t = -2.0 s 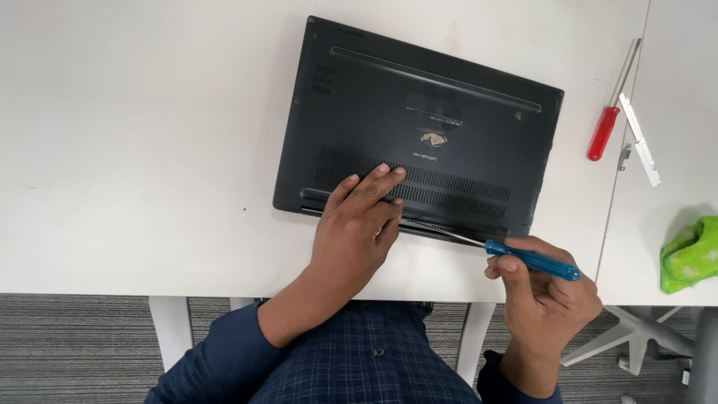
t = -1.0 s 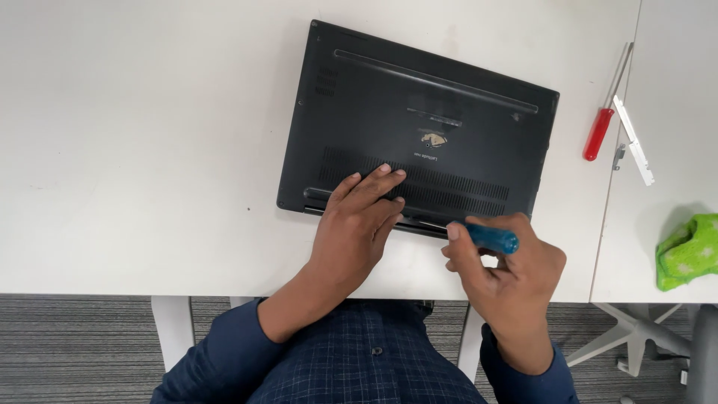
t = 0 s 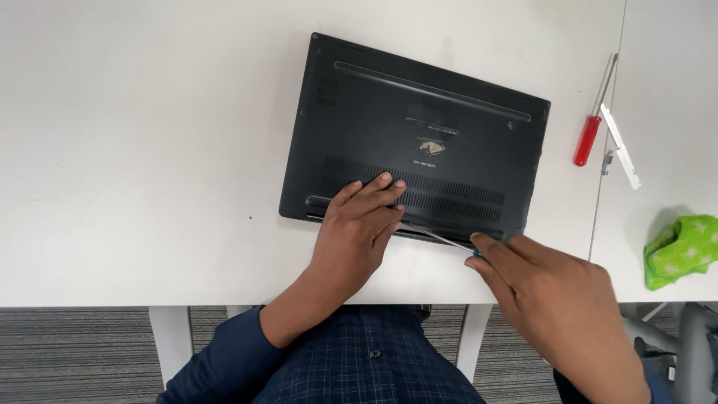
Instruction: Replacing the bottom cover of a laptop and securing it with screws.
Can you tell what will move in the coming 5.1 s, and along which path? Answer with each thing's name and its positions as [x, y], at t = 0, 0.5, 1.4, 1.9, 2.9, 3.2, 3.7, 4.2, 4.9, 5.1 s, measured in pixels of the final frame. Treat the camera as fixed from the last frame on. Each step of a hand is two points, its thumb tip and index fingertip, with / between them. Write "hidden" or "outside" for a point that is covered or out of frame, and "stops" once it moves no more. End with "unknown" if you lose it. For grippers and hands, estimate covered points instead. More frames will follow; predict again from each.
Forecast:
blue-handled screwdriver: [476, 251] [483, 247] [484, 249] [484, 245] [468, 202] [463, 201] [456, 200] [454, 203] [466, 209] [466, 209]
right hand: [468, 267]/[476, 237] [489, 267]/[487, 237] [482, 264]/[481, 231] [492, 266]/[491, 236] [473, 202]/[506, 158] [468, 201]/[495, 159] [460, 200]/[483, 158] [460, 204]/[479, 163] [472, 210]/[500, 172] [473, 210]/[500, 175]

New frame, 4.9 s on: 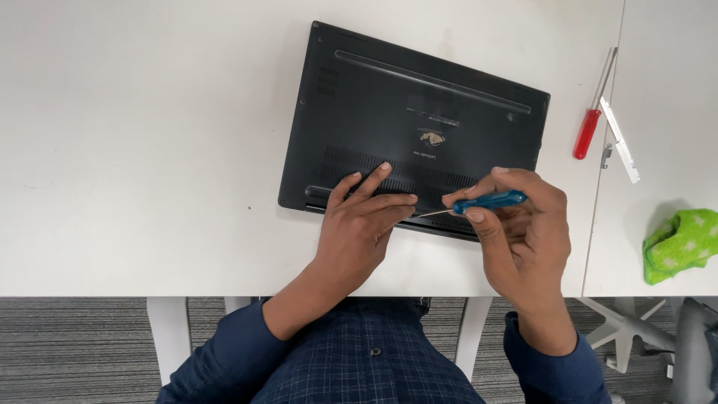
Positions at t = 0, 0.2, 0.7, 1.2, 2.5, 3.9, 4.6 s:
blue-handled screwdriver: [464, 206] [465, 207] [466, 207] [461, 210] hidden hidden [453, 222]
left hand: [395, 218]/[411, 213] [394, 219]/[410, 213] [394, 218]/[410, 213] [394, 218]/[410, 213] [436, 235]/[458, 232] [456, 234]/[465, 214] [391, 212]/[398, 195]
right hand: [471, 208]/[499, 169] [471, 208]/[499, 172] [471, 208]/[501, 172] [468, 212]/[497, 181] [473, 250]/[448, 237] [446, 223]/[472, 203] [466, 225]/[509, 240]

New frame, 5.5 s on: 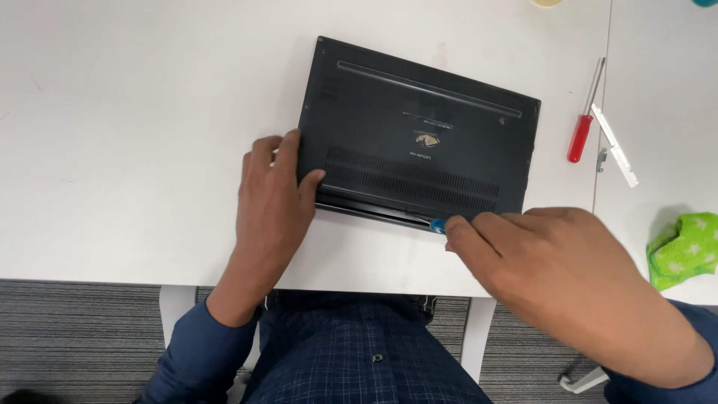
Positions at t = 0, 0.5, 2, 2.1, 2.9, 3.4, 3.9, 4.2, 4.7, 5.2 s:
black laptop: [417, 138] [417, 140] [456, 154] [454, 153] [444, 151] [444, 151] [444, 151] [444, 151] [444, 151] [460, 150]
blue-handled screwdriver: [439, 226] [435, 231] [501, 232] [479, 246] [412, 256] [412, 257] [390, 271] [376, 281] hidden hidden
left hand: [320, 174]/[302, 137] [309, 180]/[291, 168] [352, 232]/[346, 220] [355, 235]/[351, 212] [356, 245]/[359, 227] [355, 248]/[357, 229] [348, 248]/[359, 226] [372, 263]/[379, 244] [379, 267]/[395, 250] [395, 262]/[408, 203]
right hand: [484, 259]/[471, 229] [426, 259]/[484, 265] [506, 244]/[525, 223] [483, 256]/[491, 238] [426, 262]/[420, 248] [425, 259]/[415, 247] [381, 270]/[368, 257] [362, 286]/[365, 256] [390, 288]/[364, 287] [382, 258]/[379, 239]

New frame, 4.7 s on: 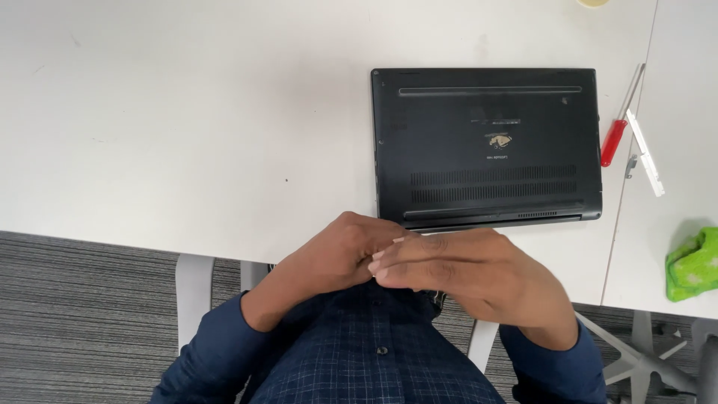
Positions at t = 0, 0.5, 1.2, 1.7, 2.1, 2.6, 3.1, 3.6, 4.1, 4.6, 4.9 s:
black laptop: [487, 149] [500, 147] [504, 151] [519, 148] [525, 159] [512, 155] [519, 155] [557, 146] [549, 127] [544, 127] [518, 153]
blue-handled screwdriver: hidden hidden [402, 243] hidden hidden hidden hidden hidden [579, 139] [652, 311] [647, 326]
left hand: [399, 260]/[416, 244] [416, 256]/[437, 197] [395, 251]/[426, 207] [396, 210]/[426, 184] [396, 236]/[412, 222] [392, 244]/[396, 228] [387, 238]/[403, 211] [390, 183]/[406, 146] [492, 123]/[521, 43] [500, 143]/[515, 43] [470, 184]/[474, 84]
right hand: [415, 281]/[389, 278] [408, 250]/[408, 231] [409, 346]/[448, 328] [402, 272]/[438, 283] [389, 263]/[420, 279] [367, 320]/[419, 290] [344, 308]/[394, 300] [437, 192]/[449, 223] [524, 113]/[532, 130] [600, 172]/[649, 184] [575, 188]/[629, 192]

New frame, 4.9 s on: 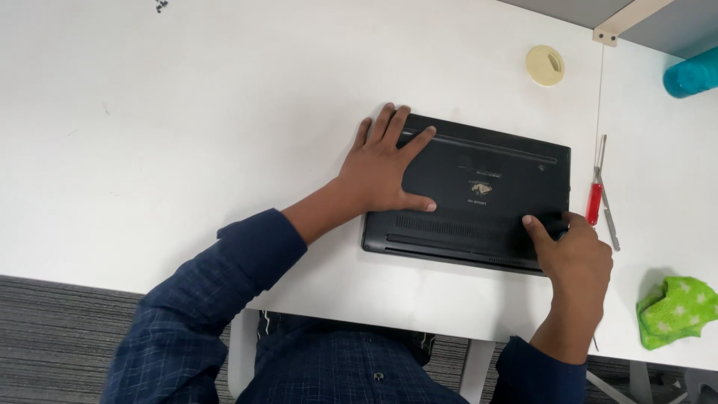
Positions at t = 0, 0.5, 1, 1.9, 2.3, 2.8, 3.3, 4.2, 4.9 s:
black laptop: [472, 191] [451, 199] stops
blue-handled screwdriver: [596, 342] [504, 264] [400, 262] [393, 272] [391, 272] [389, 269] [382, 265] hidden [369, 269]
left hand: [433, 215]/[432, 134] [417, 261]/[436, 235] [375, 263]/[380, 257] [348, 268]/[353, 249] [348, 268]/[352, 249] [348, 269]/[353, 248] [345, 268]/[350, 249] [327, 259]/[353, 247] [328, 260]/[353, 246]
right hand: [522, 220]/[566, 224] [528, 245]/[531, 247] [414, 266]/[429, 243] [401, 275]/[412, 259] [402, 274]/[408, 259] [399, 269]/[408, 255] [381, 269]/[394, 248] [368, 295]/[342, 261] [367, 283]/[367, 267]

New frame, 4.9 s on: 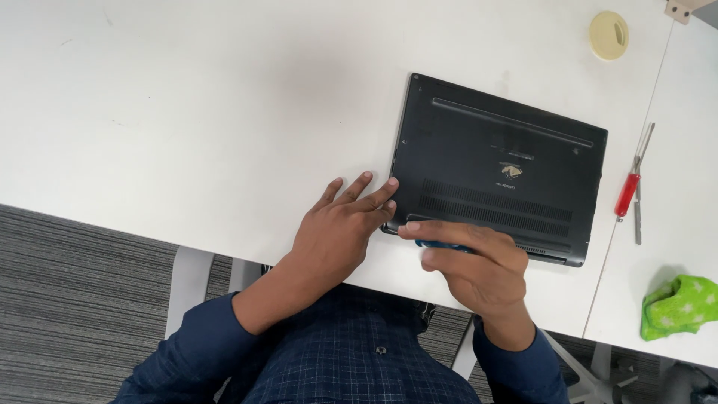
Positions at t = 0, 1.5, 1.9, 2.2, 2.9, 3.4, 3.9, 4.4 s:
blue-handled screwdriver: [425, 242] [415, 250] [407, 252] [414, 250] [410, 245] [407, 241] [418, 237] [424, 244]
right hand: [421, 257]/[425, 240] [412, 262]/[427, 251] [430, 267]/[411, 253] [409, 270]/[422, 260] [446, 270]/[419, 268] [430, 272]/[418, 241] [412, 251]/[435, 227] [423, 258]/[448, 240]

